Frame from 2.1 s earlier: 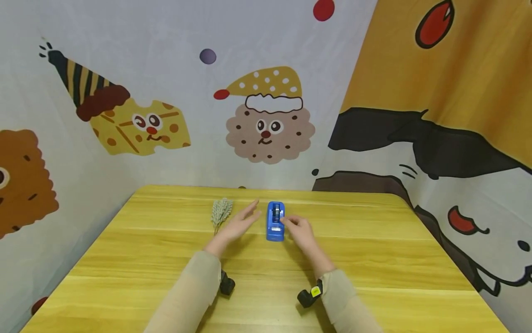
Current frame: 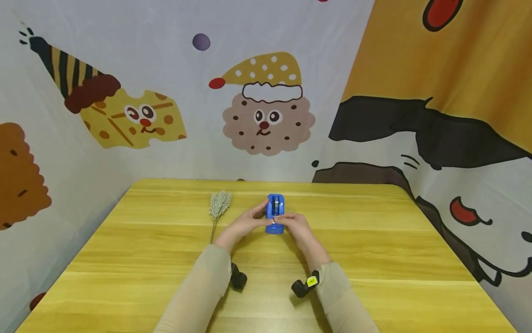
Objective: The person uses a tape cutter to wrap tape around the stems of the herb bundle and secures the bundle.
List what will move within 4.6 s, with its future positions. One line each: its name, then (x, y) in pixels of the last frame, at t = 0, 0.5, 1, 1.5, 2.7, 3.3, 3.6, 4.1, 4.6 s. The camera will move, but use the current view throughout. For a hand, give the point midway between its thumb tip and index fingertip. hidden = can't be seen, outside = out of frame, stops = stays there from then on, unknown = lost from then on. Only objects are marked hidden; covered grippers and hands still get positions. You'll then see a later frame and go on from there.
right hand: (276, 218) (276, 218) (276, 218) (276, 218) (276, 221) (276, 226) (276, 228) (278, 232) (278, 238)

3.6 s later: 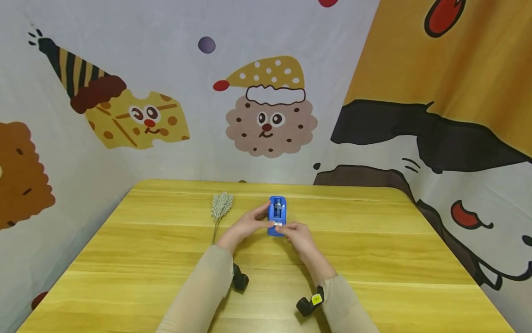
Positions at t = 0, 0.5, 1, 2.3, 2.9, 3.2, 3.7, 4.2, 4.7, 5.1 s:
strip of clear tape: (278, 224) (278, 227) (278, 231) (278, 239) (278, 242) (279, 241) (278, 245) stops
right hand: (278, 229) (279, 234) (280, 239) (280, 252) (279, 256) (279, 256) (279, 262) stops

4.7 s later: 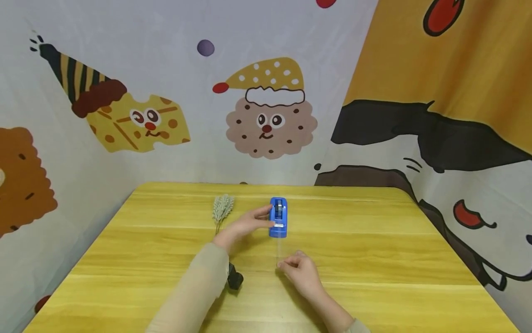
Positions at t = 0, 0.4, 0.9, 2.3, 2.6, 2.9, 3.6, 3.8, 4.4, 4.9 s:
dried herb bundle: (218, 226) (218, 226) (218, 226) (218, 232) (216, 228) (212, 217) (224, 213) (220, 226) (220, 259) (247, 269)
strip of clear tape: (278, 249) (279, 249) (279, 249) (278, 249) (279, 248) (279, 249) (280, 245) (280, 243) (281, 239) (283, 230)
left hand: (275, 214) (245, 208) (215, 225) (217, 248) (214, 244) (209, 235) (206, 225) (201, 233) (202, 260) (232, 266)
right hand: (280, 267) (280, 267) (279, 266) (279, 267) (279, 267) (280, 267) (281, 262) (282, 261) (286, 250) (289, 235)

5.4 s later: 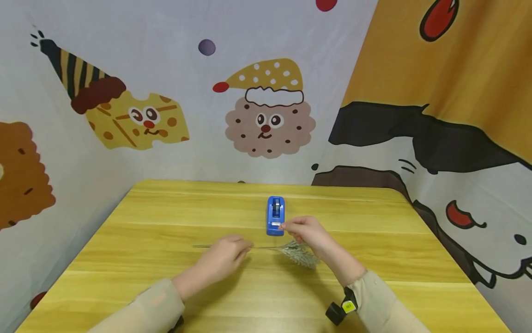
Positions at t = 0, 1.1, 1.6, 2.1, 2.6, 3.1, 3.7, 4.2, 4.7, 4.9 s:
dried herb bundle: (273, 248) (303, 241) (299, 245) (297, 245) stops
strip of clear tape: (278, 226) (277, 236) stops
left hand: (252, 250) (275, 246) (277, 249) (277, 250) (276, 249) (276, 250) stops
right hand: (283, 229) (280, 248) (279, 252) (278, 256) (276, 254) (277, 251) (281, 247) (278, 252) stops

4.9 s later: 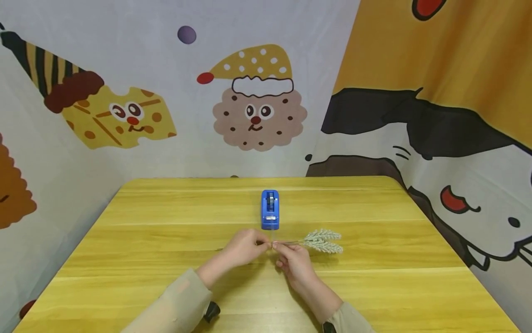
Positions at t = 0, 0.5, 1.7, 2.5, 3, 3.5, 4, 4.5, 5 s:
right hand: (273, 246) (275, 258) (280, 254) (280, 249) (280, 250) (280, 250) (280, 249) stops

